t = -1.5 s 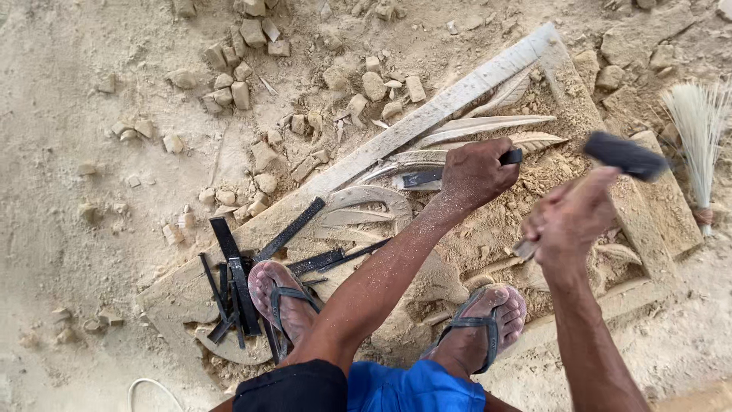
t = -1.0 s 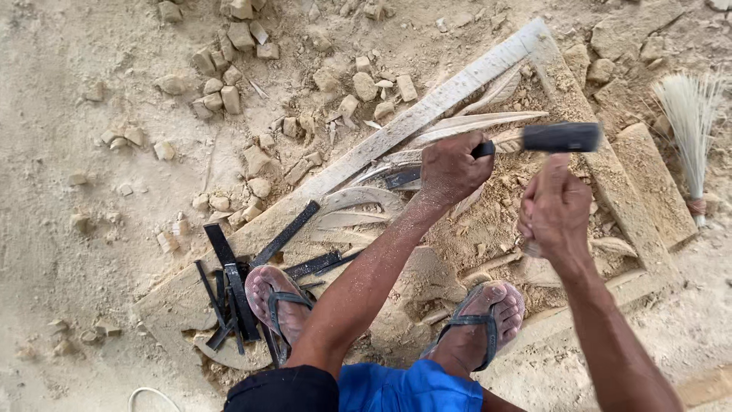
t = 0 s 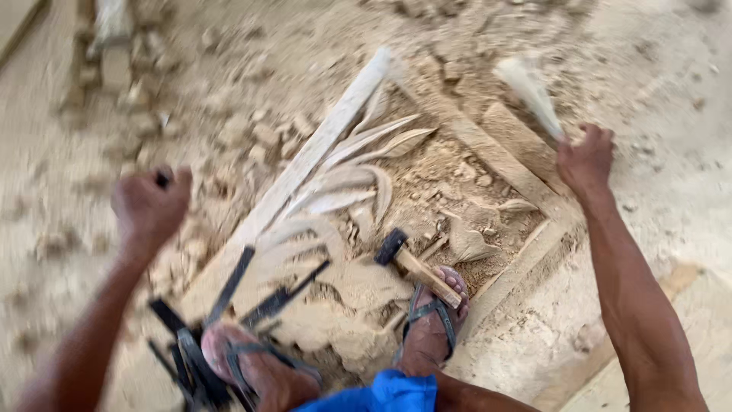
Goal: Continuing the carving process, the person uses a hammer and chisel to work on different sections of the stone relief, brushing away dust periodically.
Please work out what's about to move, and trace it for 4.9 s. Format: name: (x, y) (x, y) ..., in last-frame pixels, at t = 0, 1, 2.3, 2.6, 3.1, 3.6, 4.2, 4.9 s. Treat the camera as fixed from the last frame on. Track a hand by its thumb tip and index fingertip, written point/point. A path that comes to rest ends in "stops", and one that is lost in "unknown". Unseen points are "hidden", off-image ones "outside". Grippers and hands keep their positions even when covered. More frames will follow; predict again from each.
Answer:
hammer with wooden handle: (417, 268) (417, 268) (417, 268) (417, 268) (417, 268) (417, 268) (411, 269) (400, 276)
white straw hand broom: (540, 105) (505, 123) (293, 216) (291, 231) (317, 215) (435, 131) (481, 106) (481, 106)
flat black steel chisel: (162, 179) outside (206, 320) (213, 305) (213, 301) (215, 295) (207, 316) (215, 292)
left hand: (179, 167)/(170, 201) (88, 381)/(103, 411) (198, 297)/(207, 321) (208, 289)/(213, 311) (213, 284)/(219, 303) (215, 282)/(217, 296) (244, 292)/(226, 289) (306, 318)/(305, 302)
right hand: (556, 135)/(573, 129) (499, 154)/(518, 133) (297, 217)/(294, 208) (280, 234)/(271, 227) (310, 225)/(306, 219) (397, 152)/(394, 148) (407, 288)/(426, 270) (390, 289)/(397, 286)

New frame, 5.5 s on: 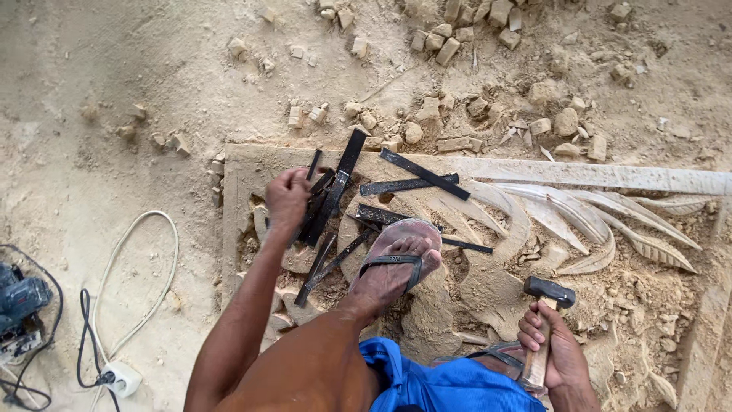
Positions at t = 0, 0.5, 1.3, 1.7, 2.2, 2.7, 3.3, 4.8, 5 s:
hammer with wooden handle: (542, 323) (545, 318) (539, 324) (540, 323) (540, 323) (540, 317) (627, 316) (674, 348) (677, 340)
flat black steel chisel: hidden hidden hidden hidden (313, 197) (311, 198) (325, 122) (596, 245) (596, 243)
thin black steel chisel: (310, 175) (306, 182) (306, 186) (318, 196) (278, 176) stops
left hand: (305, 173)/(309, 173) (332, 229)/(329, 230) (303, 214)/(288, 201) (312, 226)/(314, 223) (281, 219)/(284, 218) (322, 196)/(312, 184) (379, 133)/(343, 138) (650, 278)/(632, 274) (648, 276)/(635, 271)
right hand: (539, 304)/(536, 308) (544, 304)/(537, 310) (536, 299)/(533, 307) (536, 301)/(533, 309) (535, 302)/(535, 309) (528, 300)/(519, 308) (568, 303)/(572, 317) (655, 344)/(616, 339) (663, 341)/(618, 331)

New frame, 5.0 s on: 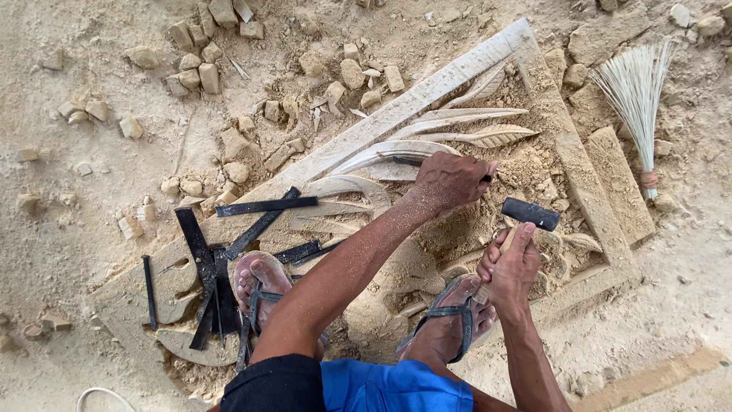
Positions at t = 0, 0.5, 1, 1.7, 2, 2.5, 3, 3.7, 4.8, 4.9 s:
hammer with wooden handle: (515, 238) (516, 203) (516, 201) (493, 199) (494, 200) (500, 200) (491, 190) (519, 227) (503, 180) (514, 173)
flat black steel chisel: (443, 169) (441, 164) (439, 165) (429, 163) (429, 163) (425, 166) (416, 164) (453, 172) (434, 155) (434, 158)
left hand: (488, 178)/(479, 177) (488, 175)/(487, 167) (489, 176)/(483, 165) (468, 172)/(468, 167) (468, 162)/(465, 152) (461, 169)/(454, 160) (461, 181)/(452, 164) (502, 179)/(494, 173) (491, 151)/(481, 139) (488, 150)/(477, 137)
right hand: (530, 226)/(498, 239) (533, 192)/(495, 208) (539, 192)/(497, 207) (525, 184)/(484, 204) (518, 184)/(481, 208) (522, 189)/(480, 204) (510, 178)/(472, 198) (540, 212)/(504, 230) (523, 158)/(493, 190) (534, 154)/(498, 182)

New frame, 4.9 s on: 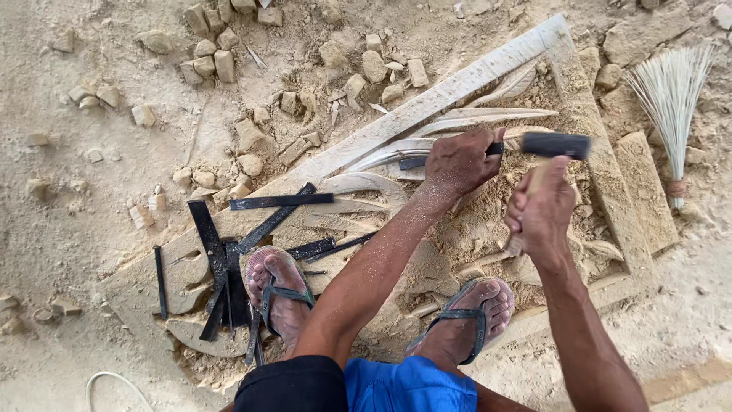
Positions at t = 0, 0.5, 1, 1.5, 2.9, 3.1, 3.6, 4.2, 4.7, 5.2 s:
hammer with wooden handle: (539, 177) (515, 167) (556, 159) (527, 151) (526, 247) (551, 246) (524, 219) (495, 217) (545, 225) (547, 205)
flat black steel chisel: (451, 156) (438, 149) (440, 153) (424, 152) (484, 207) (454, 186) (443, 176) (428, 177) (470, 182) (441, 172)
left hand: (510, 150)/(498, 137) (488, 146)/(479, 134) (452, 130)/(445, 137) (475, 141)/(467, 132) (531, 213)/(518, 218) (500, 200)/(492, 195) (488, 168)/(483, 169) (471, 175)/(466, 176) (516, 188)/(511, 186) (489, 166)/(479, 170)
right hand: (562, 159)/(520, 186) (527, 146)/(504, 183) (528, 140)/(498, 175) (539, 132)/(502, 168) (539, 231)/(510, 249) (575, 235)/(528, 249) (544, 202)/(501, 221) (520, 205)/(483, 225) (570, 210)/(524, 228) (561, 186)/(511, 208)

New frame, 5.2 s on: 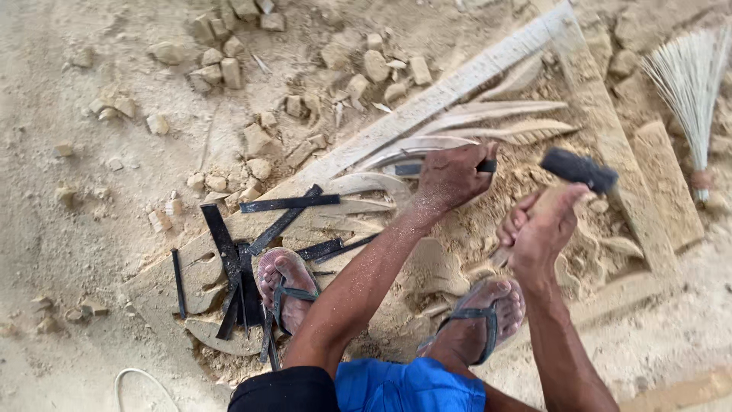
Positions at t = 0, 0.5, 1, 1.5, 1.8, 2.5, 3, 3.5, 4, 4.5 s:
hammer with wooden handle: (552, 199) (581, 206) (531, 187) (537, 241) (498, 251) (515, 237) (510, 225) (528, 249) (501, 269) (518, 246)
flat black steel chisel: (445, 168) (456, 171) (438, 165) (452, 188) (441, 195) (435, 185) (432, 180) (452, 191) (441, 198) (437, 191)
left hand: (493, 161)/(484, 166) (505, 163)/(497, 168) (497, 155)/(492, 156) (504, 204)/(500, 198) (491, 206)/(482, 206) (485, 193)/(475, 193) (480, 187)/(472, 185) (501, 206)/(492, 203) (481, 221)/(475, 211) (488, 203)/(479, 200)
right hand: (566, 179)/(516, 203) (603, 190)/(542, 206) (545, 174)/(506, 199) (559, 234)/(515, 251) (517, 243)/(481, 260) (527, 232)/(482, 245) (522, 217)/(480, 238) (548, 242)/(505, 256) (519, 265)/(478, 265) (541, 249)/(489, 250)

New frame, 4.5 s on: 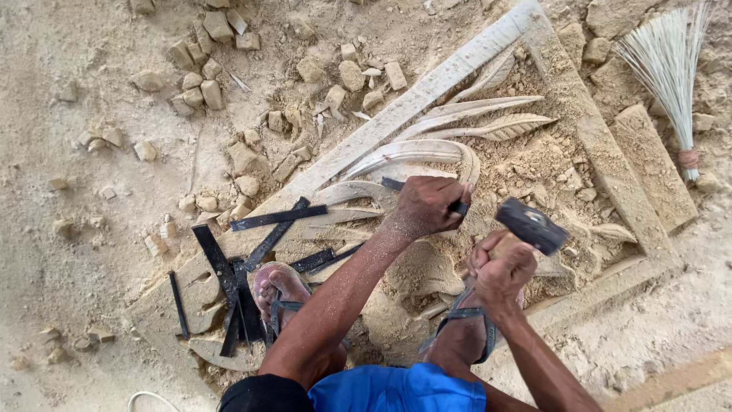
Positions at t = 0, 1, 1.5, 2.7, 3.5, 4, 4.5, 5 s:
hammer with wooden handle: (508, 246) (543, 204) (498, 173) (497, 174) (494, 209) (503, 200) (570, 215) (541, 175)
flat black steel chisel: (424, 196) (442, 169) (419, 158) (408, 165) (416, 179) (423, 171) (491, 182) (437, 160)
left hand: (475, 204)/(467, 202) (487, 165)/(483, 162) (469, 147)/(460, 141) (460, 156)/(447, 155) (466, 186)/(461, 180) (467, 162)/(460, 160) (540, 184)/(531, 184) (483, 159)/(476, 155)
right hand: (530, 248)/(480, 252) (566, 190)/(523, 204) (498, 158)/(480, 190) (500, 156)/(481, 193) (503, 198)/(476, 226) (519, 183)/(480, 212) (600, 203)/(550, 224) (555, 165)/(511, 194)

